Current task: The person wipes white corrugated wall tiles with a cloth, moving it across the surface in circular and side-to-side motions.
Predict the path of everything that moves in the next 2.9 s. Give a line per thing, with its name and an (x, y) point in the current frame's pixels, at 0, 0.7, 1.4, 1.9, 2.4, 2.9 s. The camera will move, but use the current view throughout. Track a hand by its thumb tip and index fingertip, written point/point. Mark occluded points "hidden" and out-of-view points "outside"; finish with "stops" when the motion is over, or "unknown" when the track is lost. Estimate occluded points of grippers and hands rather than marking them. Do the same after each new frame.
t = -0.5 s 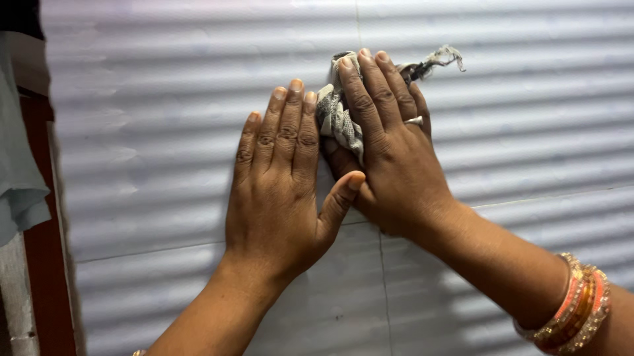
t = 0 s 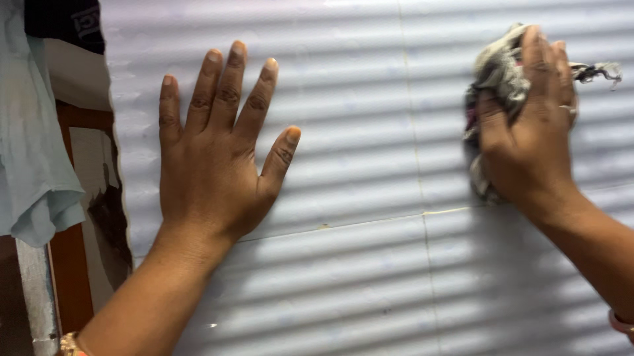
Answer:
grey patterned cleaning cloth: (507, 97) (228, 75) (223, 130) (449, 60) (383, 112) (545, 71)
left hand: (293, 135)/(270, 65) (210, 116)/(144, 62) (184, 142)/(132, 67) (269, 156)/(243, 92) (320, 179)/(290, 107) (418, 185)/(392, 117)
right hand: (476, 96)/(522, 29) (209, 86)/(177, 5) (193, 170)/(160, 122) (422, 43)/(428, 12) (363, 137)/(376, 68) (527, 72)/(535, 20)

